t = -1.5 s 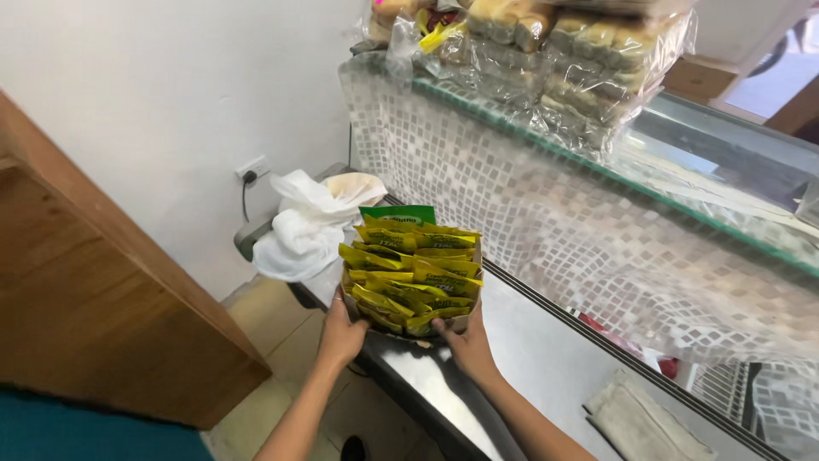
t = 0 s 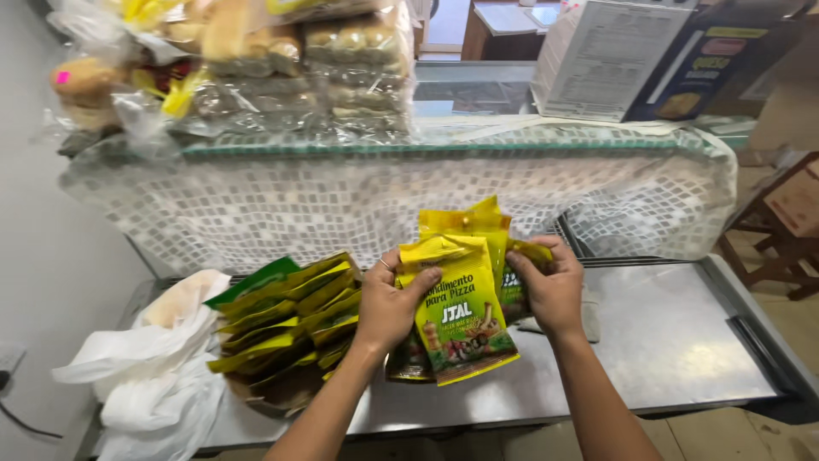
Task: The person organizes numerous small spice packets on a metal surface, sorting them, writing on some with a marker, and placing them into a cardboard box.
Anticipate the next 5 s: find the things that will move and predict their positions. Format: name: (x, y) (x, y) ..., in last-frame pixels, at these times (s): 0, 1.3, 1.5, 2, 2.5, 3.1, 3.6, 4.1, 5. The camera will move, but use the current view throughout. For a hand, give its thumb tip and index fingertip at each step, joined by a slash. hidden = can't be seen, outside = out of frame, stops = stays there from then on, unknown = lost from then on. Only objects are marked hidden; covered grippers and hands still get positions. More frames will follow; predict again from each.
bunch of yellow spice packets: (458, 297) (459, 315) stops
bunch of yellow spice packets: hidden hidden hidden (353, 347) (374, 322) (536, 327) (529, 330) (538, 333) (574, 328)
left hand: (440, 272)/(431, 256) (480, 390)/(446, 343) (390, 397)/(356, 378) (346, 394)/(293, 358) (366, 394)/(295, 346) (377, 367)/(326, 350) (562, 388)/(566, 346) (582, 397)/(574, 337) (430, 418)/(392, 379)
right hand: (504, 259)/(520, 249) (505, 353)/(501, 322) (396, 374)/(393, 310) (374, 344)/(345, 334) (378, 302)/(382, 296) (562, 309)/(564, 281) (566, 313)/(575, 286) (594, 336)/(596, 310) (491, 362)/(478, 361)

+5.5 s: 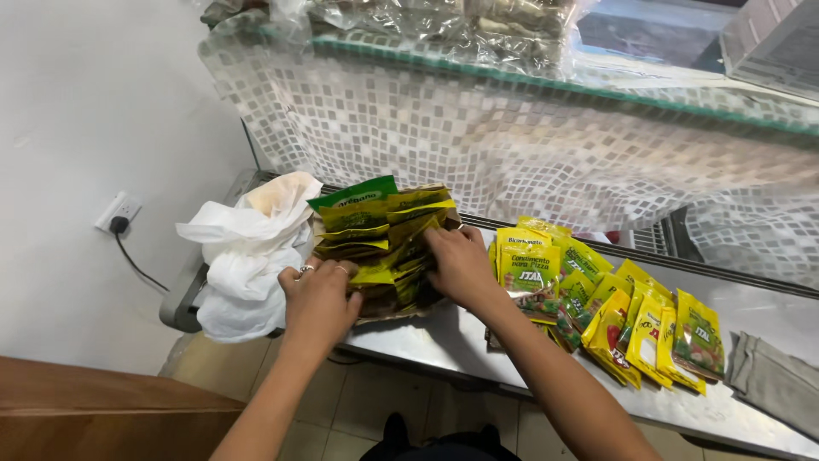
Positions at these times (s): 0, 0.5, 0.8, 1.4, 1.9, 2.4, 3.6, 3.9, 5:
bunch of yellow spice packets: (653, 333) (653, 333) (653, 333) (653, 333) (653, 333) (693, 348) (751, 342) stops
bunch of yellow-green spice packets: (352, 266) (366, 274) (363, 264) (507, 252) (569, 282) (582, 276) (574, 316) (572, 316) (571, 290)
bunch of yellow-green spice packets: (412, 256) (416, 264) (429, 254) (651, 280) (639, 310) (648, 309) (639, 320) (625, 329) (662, 315)
left hand: (358, 300)/(352, 275) (351, 288)/(357, 280) (355, 263)/(365, 245) (527, 231)/(503, 208) (584, 277)/(574, 225) (636, 371)/(639, 307) (568, 404)/(555, 334) (563, 389)/(556, 339) (640, 373)/(641, 357)
right hand: (433, 277)/(428, 246) (431, 263)/(431, 263) (448, 241)/(442, 245) (676, 278)/(673, 267) (649, 300)/(651, 277) (682, 318)/(667, 301) (626, 398)/(645, 347) (614, 393)/(619, 357) (709, 364)/(695, 334)

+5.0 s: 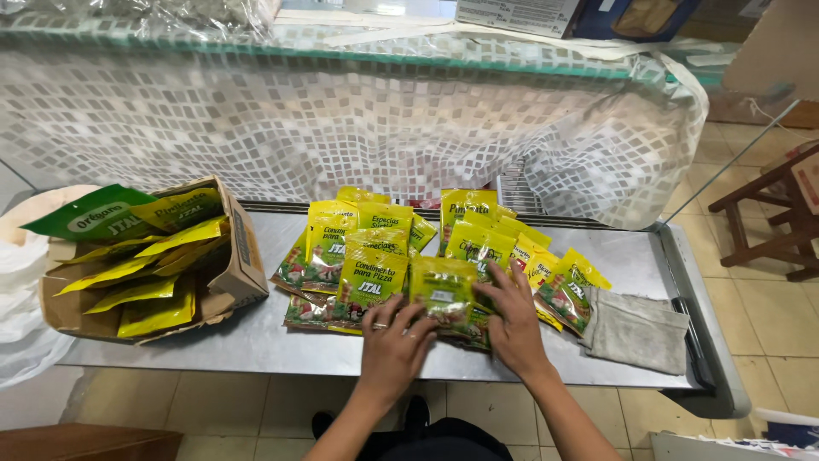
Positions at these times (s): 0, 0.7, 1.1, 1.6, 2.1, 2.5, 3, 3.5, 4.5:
bunch of yellow-green spice packets: hidden hidden hidden (153, 249) (160, 237) (8, 193) (331, 222) (565, 293) (551, 269)
bunch of yellow spice packets: hidden hidden hidden (217, 220) (233, 232) (189, 169) (569, 211) (675, 260) (635, 266)
green oregano packet: (96, 218) (96, 218) (96, 218) (96, 218) (161, 197) outside (373, 175) (625, 291) (573, 307)
left hand: (443, 339)/(444, 323) (427, 374)/(421, 344) (181, 332)/(137, 310) (121, 267)/(132, 270) (121, 237)/(134, 225) outside (292, 191)/(314, 183) (553, 263)/(559, 251) (526, 300)/(531, 277)
right hand: (504, 317)/(487, 291) (449, 344)/(446, 321) (252, 286)/(241, 257) (207, 232)/(209, 235) (225, 220)/(212, 217) (176, 127)/(156, 125) (580, 216)/(589, 217) (634, 287)/(645, 280) (694, 375)/(709, 360)

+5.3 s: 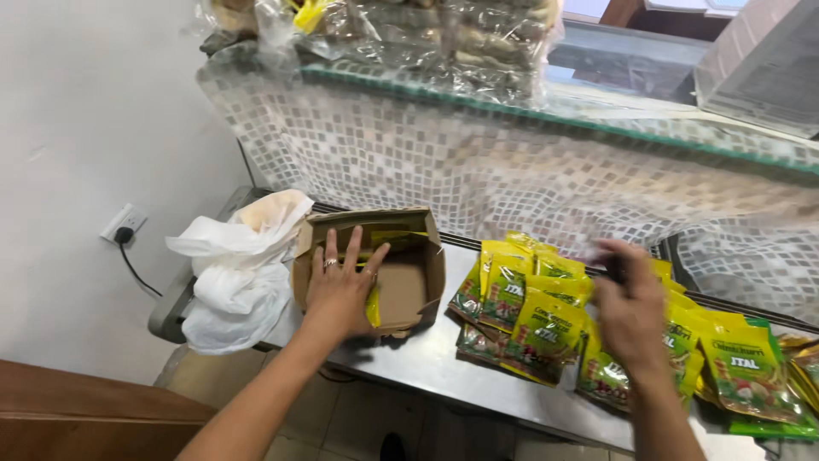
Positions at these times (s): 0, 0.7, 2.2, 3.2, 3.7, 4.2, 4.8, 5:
bunch of yellow-green spice packets: (745, 369) (745, 369) (745, 369) (818, 354) outside stops
green oregano packet: (768, 425) (768, 425) (768, 425) (768, 425) (745, 340) (796, 342) outside (740, 380)
yellow packet with red pepper picture: (367, 297) (342, 271) outside outside outside outside outside hidden
yellow-green pimienta packet: (399, 239) (393, 240) outside outside outside outside outside outside
black marker: (612, 265) (491, 282) outside hidden hidden hidden hidden hidden
left hand: (381, 340)/(402, 251) (368, 307)/(380, 259) outside (656, 384)/(702, 370) (749, 328)/(740, 304) (789, 324)/(776, 323) outside (777, 326)/(761, 316)
right hand: (499, 263)/(498, 248) (425, 246)/(419, 245) outside outside (765, 409)/(809, 389) (757, 428)/(804, 404) (763, 412)/(778, 388) (786, 455)/(784, 399)

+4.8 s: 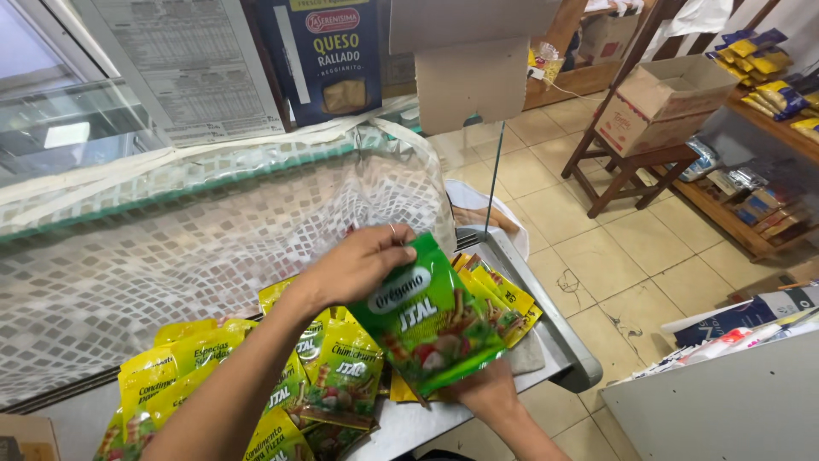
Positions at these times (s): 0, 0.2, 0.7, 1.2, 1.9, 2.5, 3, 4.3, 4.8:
green oregano packet: (425, 318) (404, 346) (392, 350) (392, 353) (391, 353) (410, 389) stops
black marker: hidden hidden hidden (467, 384) (450, 422) (451, 370) (462, 345) (469, 388) (471, 378)
black marker cap: hidden hidden hidden (436, 405) (431, 391) (429, 396) (422, 419) (443, 453) (443, 435)
left hand: (409, 253)/(413, 266) (397, 287)/(396, 278) (427, 426)/(446, 396) (450, 414)/(436, 393) (428, 395)/(433, 359) (445, 398)/(430, 410) (430, 382)/(418, 432) (446, 455)/(441, 436) (459, 451)/(440, 416)
right hand: (422, 367)/(431, 333) (469, 378)/(447, 334) (473, 348)/(463, 326) (470, 352)/(473, 354) (447, 426)/(447, 397) (428, 370)/(432, 379) (443, 340)/(445, 350) (445, 383)/(439, 375) (447, 375)/(448, 368)

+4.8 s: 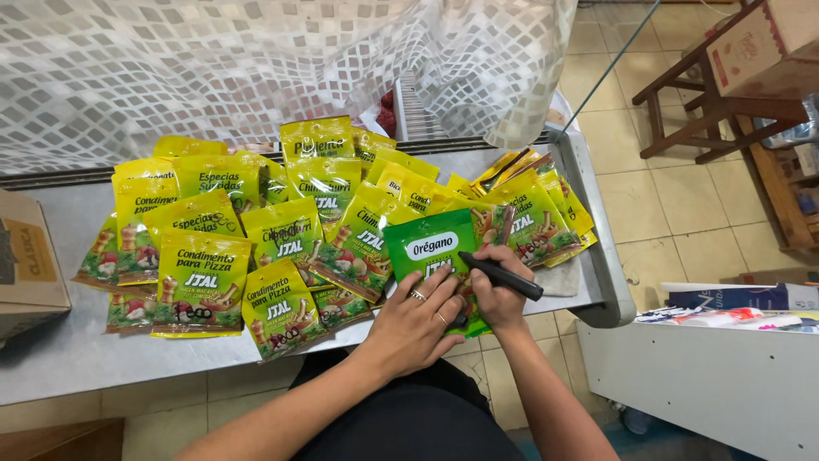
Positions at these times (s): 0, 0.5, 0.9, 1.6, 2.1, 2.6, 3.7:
left hand: (471, 338)/(460, 301) (470, 337)/(458, 300) (470, 336)/(456, 302) (470, 337)/(454, 305) (469, 337)/(454, 304) (454, 364)/(457, 305) (465, 353)/(452, 308)
right hand: (476, 265)/(479, 258) (465, 262)/(465, 253) (463, 260)/(460, 252) (470, 261)/(470, 252) (474, 260)/(475, 253) (478, 268)/(481, 261) (484, 280)/(483, 269)

